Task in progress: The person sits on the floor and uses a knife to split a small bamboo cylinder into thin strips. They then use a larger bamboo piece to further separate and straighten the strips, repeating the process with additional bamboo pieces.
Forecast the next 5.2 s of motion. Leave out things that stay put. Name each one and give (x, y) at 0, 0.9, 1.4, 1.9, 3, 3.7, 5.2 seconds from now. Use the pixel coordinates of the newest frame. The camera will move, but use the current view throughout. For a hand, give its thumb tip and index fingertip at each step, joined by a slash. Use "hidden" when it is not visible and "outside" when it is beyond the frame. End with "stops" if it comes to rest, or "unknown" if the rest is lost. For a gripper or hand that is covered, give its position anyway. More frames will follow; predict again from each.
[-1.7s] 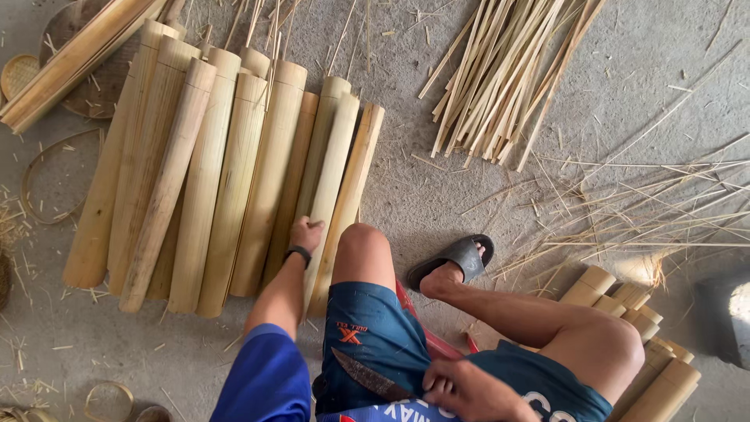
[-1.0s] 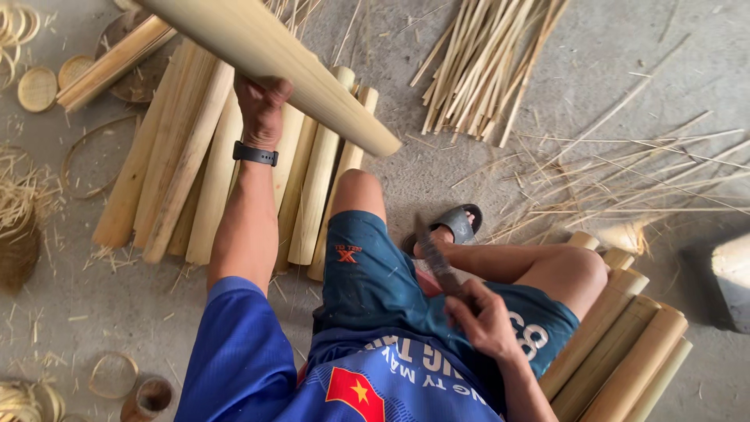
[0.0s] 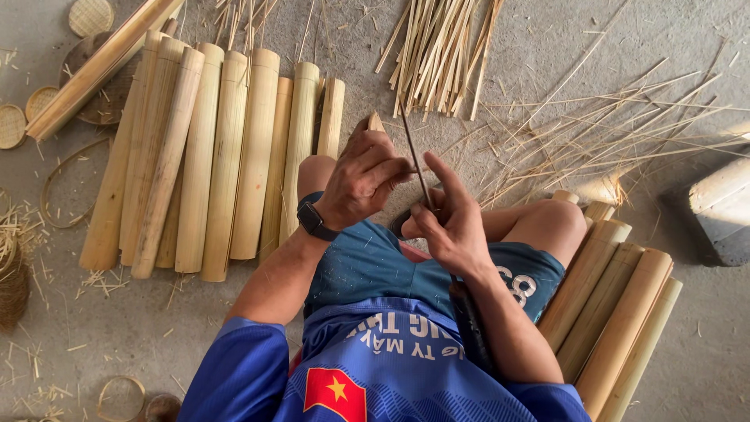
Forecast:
long knife with black handle: (436, 223) (511, 255) (509, 237) (515, 238) (465, 224) (482, 208) (506, 197)
wide split bamboo section: (373, 127) (287, 148) (294, 186) (300, 174) (351, 126) (445, 115) (448, 116)
left hand: (412, 177)/(410, 167) (251, 155)/(247, 99) (124, 231)/(134, 135) (189, 190)/(229, 119) (419, 174)/(421, 168) (458, 222)/(415, 171) (336, 233)/(327, 168)
right hand: (418, 210)/(430, 153) (508, 206)/(495, 199) (490, 201)/(484, 199) (495, 195)/(491, 204) (439, 236)/(455, 207) (438, 157)/(448, 123) (479, 227)/(508, 170)

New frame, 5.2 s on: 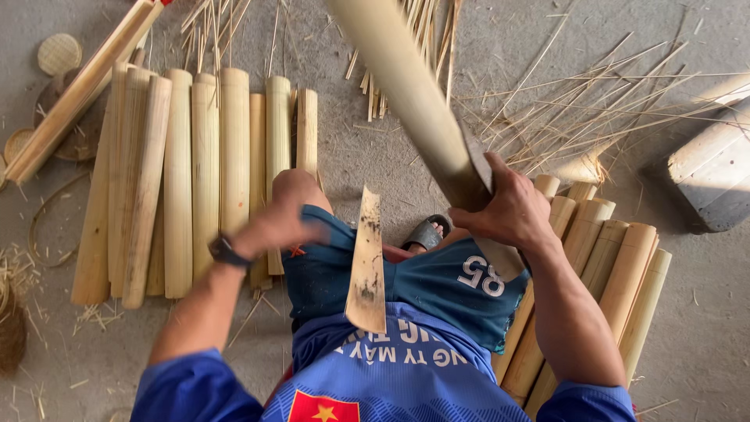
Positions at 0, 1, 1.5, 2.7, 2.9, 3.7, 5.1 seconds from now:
long knife with black handle: (486, 188) (479, 230) (439, 225) (439, 214) (443, 218) (427, 215) (419, 213)
wide split bamboo section: (422, 111) (392, 133) (403, 178) (411, 173) (413, 177) (412, 185) (412, 183)
left hand: (324, 238)/(310, 174) (394, 131)/(394, 119) (421, 183)/(422, 172) (413, 178)/(418, 170) (417, 185)/(419, 177) (413, 181)/(416, 175) (406, 184)/(405, 175)
right hand: (462, 219)/(487, 160) (467, 210)/(456, 172) (432, 217)/(441, 157) (435, 209)/(444, 156) (438, 225)/(448, 157) (418, 220)/(430, 154) (411, 216)/(433, 149)

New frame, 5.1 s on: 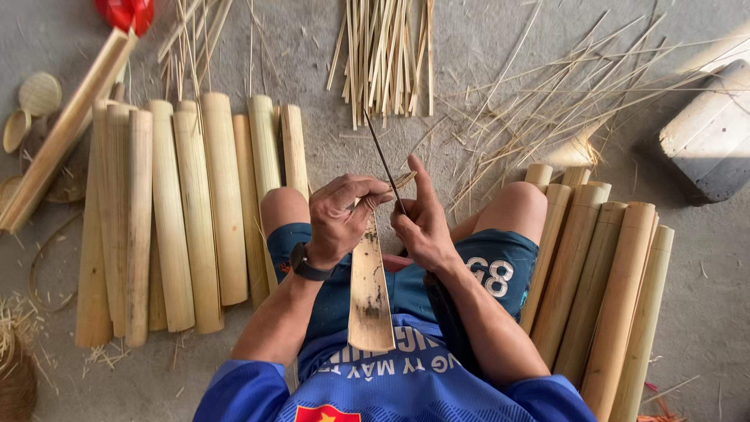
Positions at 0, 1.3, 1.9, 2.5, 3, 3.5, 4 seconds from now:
wide split bamboo section: (393, 185) (403, 178) (402, 175) (404, 168) (402, 162) (415, 164) (412, 161)
left hand: (388, 186)/(385, 178) (389, 182)/(391, 175) (392, 187)/(393, 178) (390, 180)/(392, 167) (389, 177)/(389, 171) (396, 179)/(397, 171) (401, 182)/(397, 167)
right hand: (396, 218)/(412, 149) (401, 216)/(430, 145) (412, 223)/(442, 150) (406, 217)/(438, 144) (408, 202)/(440, 137) (415, 219)/(450, 144) (412, 217)/(443, 141)

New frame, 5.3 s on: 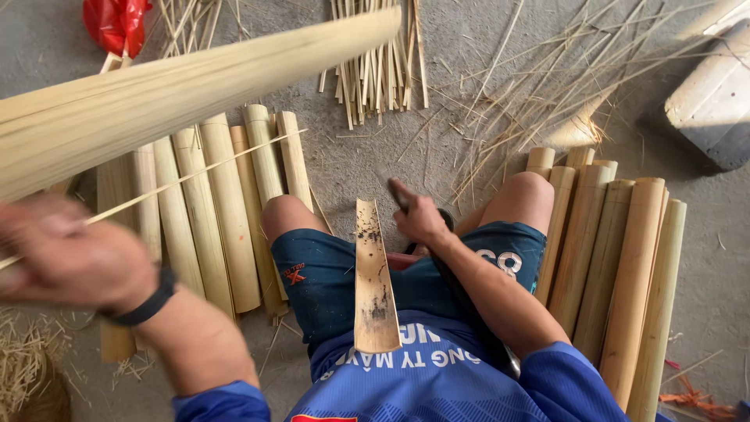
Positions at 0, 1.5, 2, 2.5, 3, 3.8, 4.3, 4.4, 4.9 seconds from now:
long knife with black handle: (451, 275) (468, 195) (436, 200) (410, 140) (384, 80) (379, 84) (451, 75) (442, 75) (445, 83)
wide split bamboo section: hidden (432, 170) (397, 172) (348, 141) (358, 127) (347, 105) (401, 101) (390, 102) (399, 105)
right hand: (405, 212)/(398, 174) (444, 172)/(447, 183) (404, 173)/(408, 172) (413, 200)/(415, 182) (379, 103)/(380, 98) (339, 87)/(339, 76) (417, 36)/(422, 38) (397, 52)/(403, 55) (422, 41)/(432, 38)

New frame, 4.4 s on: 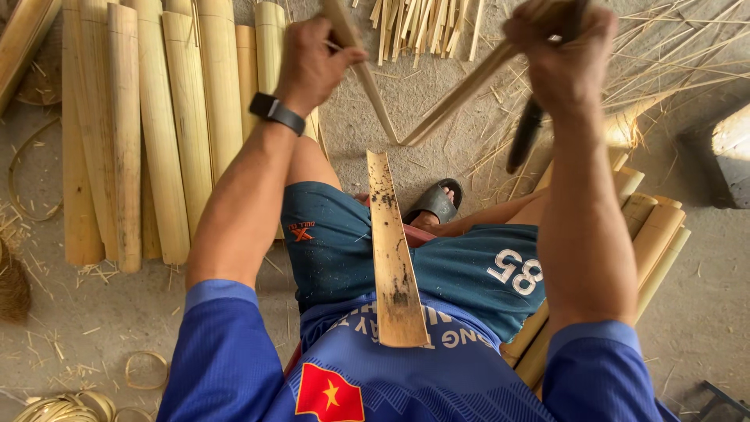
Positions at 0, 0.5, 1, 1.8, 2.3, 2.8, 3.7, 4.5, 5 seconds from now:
long knife with black handle: (557, 64) (546, 69) (558, 71) (574, 129) (533, 125) (534, 71) (520, 116) (638, 156) (697, 214)
wide split bamboo section: (475, 80) (477, 80) (487, 90) (498, 130) (492, 112) (469, 96) (471, 111) outside hidden
narrow bamboo strip: (363, 70) (347, 67) (391, 69) hidden hidden hidden hidden hidden hidden
left hand: (368, 47)/(360, 38) (339, 33)/(328, 25) (408, 51)/(409, 42) outside (469, 135)/(490, 101) (481, 86)/(498, 67) (439, 106)/(442, 104) (384, 76)/(372, 76) (341, 335)/(415, 312)
right hand: (507, 14)/(516, 22) (538, 2)/(552, 3) (514, 43)/(517, 51) (526, 101)/(531, 94) (488, 117)/(491, 104) (512, 62)/(514, 62) (476, 112)/(479, 100) (677, 104)/(653, 102) outside/(730, 149)

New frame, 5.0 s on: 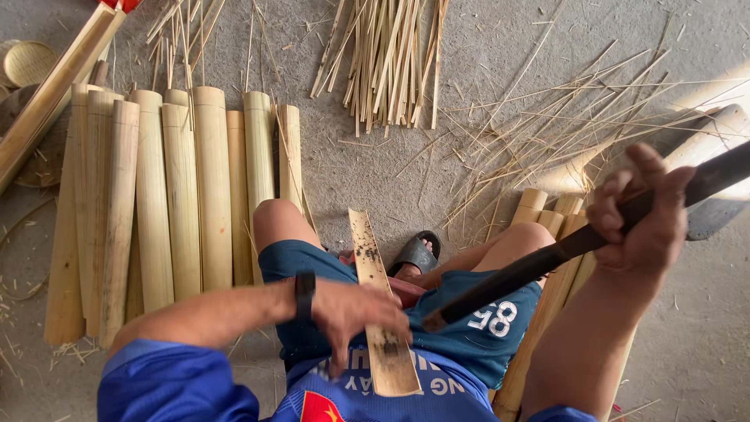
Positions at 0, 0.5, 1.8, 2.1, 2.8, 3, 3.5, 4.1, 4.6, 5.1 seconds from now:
long knife with black handle: (621, 217) (520, 260) (432, 260) (423, 268) (423, 288) (418, 249) (420, 246) (419, 258) (420, 271) (419, 250)
bamboo slat with black spots: (380, 305) (367, 174) (385, 195) (386, 199) (372, 219) (371, 184) (386, 182) (385, 199) (378, 212) (388, 200)
left hand: (333, 370)/(404, 340) (370, 184)/(368, 163) (407, 213)/(405, 199) (401, 217)/(403, 204) (394, 225)/(400, 220) (379, 207)/(386, 208) (389, 197)/(394, 191) (396, 212)/(396, 204) (397, 224)/(401, 220) (392, 219)/(395, 211)
right hand: (696, 178)/(632, 163) (531, 214)/(499, 178) (422, 251)/(426, 190) (414, 259)/(418, 199) (420, 277)/(422, 210) (405, 254)/(410, 189) (416, 242)/(418, 175) (416, 263)/(424, 189) (414, 276)/(423, 199) (412, 251)/(420, 186)

